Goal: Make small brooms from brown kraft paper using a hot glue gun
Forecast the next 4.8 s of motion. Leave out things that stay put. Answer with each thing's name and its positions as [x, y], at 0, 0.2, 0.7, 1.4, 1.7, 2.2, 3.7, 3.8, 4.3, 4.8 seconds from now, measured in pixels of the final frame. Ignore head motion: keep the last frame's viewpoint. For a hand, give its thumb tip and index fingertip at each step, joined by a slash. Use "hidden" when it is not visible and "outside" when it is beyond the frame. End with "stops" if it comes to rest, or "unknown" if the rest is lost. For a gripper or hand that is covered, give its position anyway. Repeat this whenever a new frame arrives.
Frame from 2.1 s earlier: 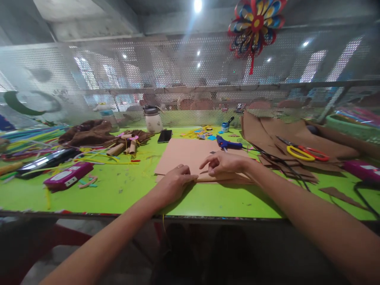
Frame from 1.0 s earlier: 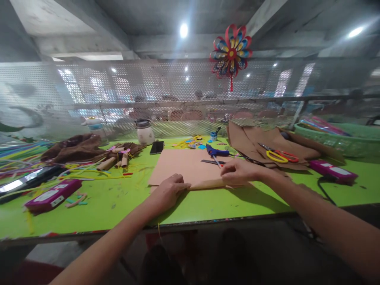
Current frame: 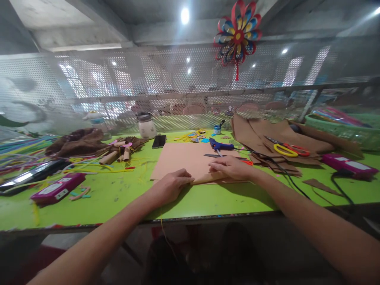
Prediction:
rolled brown kraft paper strip: [203, 180] [203, 179] [206, 178] [202, 179] [200, 179] [201, 179] [194, 183] stops
right hand: [211, 166]/[209, 172] [216, 174]/[212, 175] [229, 181]/[233, 182] [207, 171]/[203, 172] [206, 172]/[201, 175] [206, 173]/[205, 175] [194, 183]/[197, 183] stops

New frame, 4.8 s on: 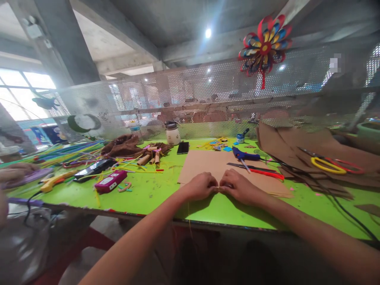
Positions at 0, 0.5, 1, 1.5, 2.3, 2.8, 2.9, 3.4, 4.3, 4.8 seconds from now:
rolled brown kraft paper strip: [218, 189] [221, 188] [222, 188] [222, 187] [221, 187] [225, 188] [225, 187] [226, 188] [227, 187] [229, 187]
right hand: [219, 188]/[222, 190] [226, 188]/[227, 190] [227, 187]/[226, 188] [227, 187]/[226, 189] [226, 186]/[224, 189] [232, 186]/[230, 189] [233, 186]/[232, 189] [235, 186]/[234, 189] [240, 181]/[237, 181] [251, 179]/[250, 184]

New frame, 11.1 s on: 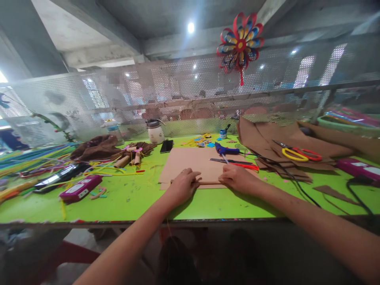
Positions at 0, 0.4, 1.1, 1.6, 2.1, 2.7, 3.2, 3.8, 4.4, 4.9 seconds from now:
left hand: [199, 183]/[201, 176] [199, 183]/[200, 185] [199, 182]/[200, 183] [197, 179]/[197, 179] [196, 179]/[195, 184] [195, 181]/[193, 186] [198, 182]/[195, 181] [197, 186]/[197, 177] [199, 187]/[200, 178] [197, 186]/[196, 185]

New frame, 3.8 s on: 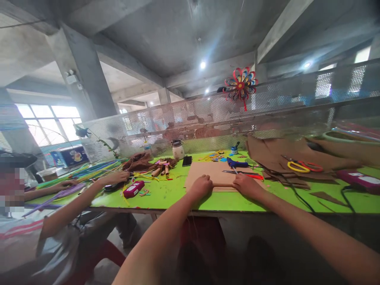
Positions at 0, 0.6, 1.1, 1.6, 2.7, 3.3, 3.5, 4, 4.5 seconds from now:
left hand: [214, 189]/[214, 183] [216, 190]/[216, 183] [214, 189]/[214, 188] [216, 193]/[217, 186] [214, 192]/[214, 191] stops

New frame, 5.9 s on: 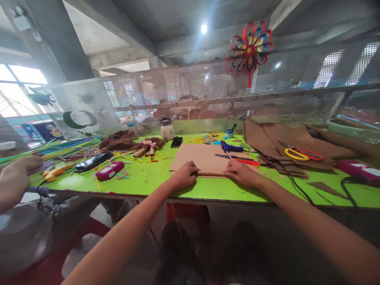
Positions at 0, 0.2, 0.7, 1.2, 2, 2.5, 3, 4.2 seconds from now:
left hand: [195, 176]/[202, 173] [194, 176]/[202, 172] [200, 173]/[200, 174] stops
right hand: [224, 174]/[223, 175] [224, 174]/[224, 176] [226, 171]/[223, 171] [226, 171]/[224, 170] [224, 171]/[223, 174] [225, 167]/[224, 170] [224, 167]/[227, 173] [222, 182]/[222, 183]

